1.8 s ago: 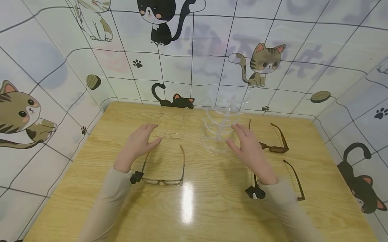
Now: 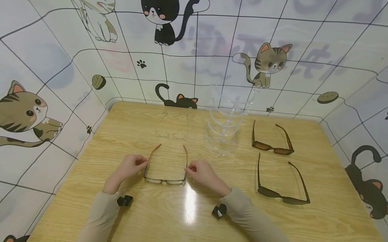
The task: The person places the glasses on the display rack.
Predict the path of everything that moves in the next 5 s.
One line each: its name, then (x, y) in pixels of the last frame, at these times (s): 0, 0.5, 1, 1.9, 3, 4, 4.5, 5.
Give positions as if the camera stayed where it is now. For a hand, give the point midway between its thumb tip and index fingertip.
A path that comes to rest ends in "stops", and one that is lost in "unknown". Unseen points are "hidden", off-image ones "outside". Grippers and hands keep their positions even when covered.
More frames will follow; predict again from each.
brown-framed clear eyeglasses: (164, 180) (164, 183) (171, 181) (199, 172) (222, 155) (225, 136) stops
left hand: (150, 164) (149, 168) (157, 167) (183, 156) (204, 142) (209, 127) stops
right hand: (188, 171) (188, 175) (196, 174) (225, 167) (245, 151) (246, 132) stops

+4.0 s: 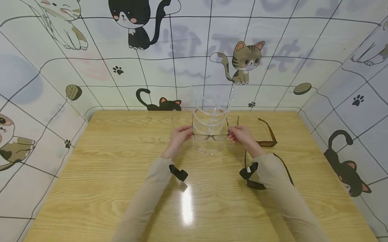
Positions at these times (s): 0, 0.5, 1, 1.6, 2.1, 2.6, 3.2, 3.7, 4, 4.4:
left hand: (194, 128) (193, 128) (193, 129) (193, 129) (189, 131) (179, 134) (167, 138) (156, 141) (147, 142) (140, 141)
right hand: (230, 129) (229, 130) (228, 130) (229, 130) (232, 132) (225, 137) (211, 141) (199, 142) (190, 142) (184, 141)

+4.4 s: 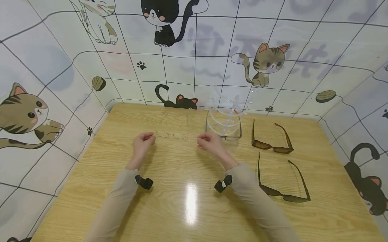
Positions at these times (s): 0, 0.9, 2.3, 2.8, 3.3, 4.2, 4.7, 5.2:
thin gold wire eyeglasses: (171, 135) (171, 135) (173, 138) (177, 146) (184, 151) (206, 156) (217, 156) (224, 149)
left hand: (156, 135) (156, 127) (158, 131) (160, 139) (167, 143) (189, 146) (199, 145) (206, 138)
right hand: (199, 139) (191, 133) (193, 134) (197, 140) (208, 145) (231, 152) (241, 152) (248, 146)

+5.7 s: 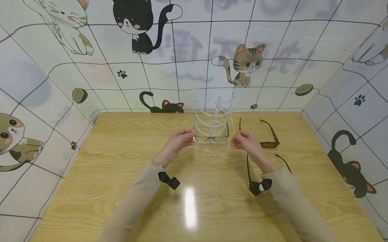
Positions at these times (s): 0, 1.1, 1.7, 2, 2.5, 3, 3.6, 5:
thin gold wire eyeglasses: (213, 142) (212, 130) stops
left hand: (196, 134) (197, 121) (198, 122) (197, 122) (197, 130) (201, 136) (210, 143) (239, 164)
right hand: (235, 137) (233, 124) (232, 126) (233, 126) (241, 131) (247, 137) (252, 145) (287, 167)

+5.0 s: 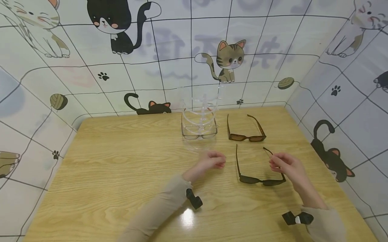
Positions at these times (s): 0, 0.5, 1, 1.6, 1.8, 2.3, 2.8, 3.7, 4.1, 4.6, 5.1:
black sunglasses: (261, 181) (261, 181) (261, 181) (261, 181) (261, 181) (261, 180) (261, 177) (255, 167) (250, 164) (243, 159) (237, 155)
left hand: (228, 159) (236, 163) (239, 165) (241, 165) (242, 165) (242, 165) (241, 161) (234, 151) (228, 147) (220, 143) (213, 140)
right hand: (274, 158) (284, 163) (286, 166) (284, 169) (283, 169) (283, 169) (284, 166) (279, 156) (274, 151) (267, 144) (260, 138)

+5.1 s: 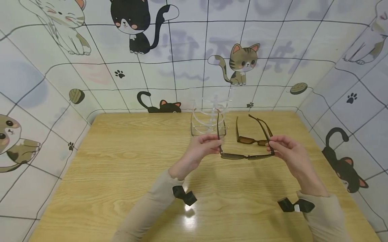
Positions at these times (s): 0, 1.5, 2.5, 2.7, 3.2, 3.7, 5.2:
black sunglasses: (247, 157) (219, 129) (214, 117) stops
left hand: (223, 141) (196, 117) (195, 105) (194, 106) (194, 106) (193, 109) (202, 131)
right hand: (271, 142) (241, 114) (236, 105) (236, 106) (236, 105) (240, 108) (257, 128)

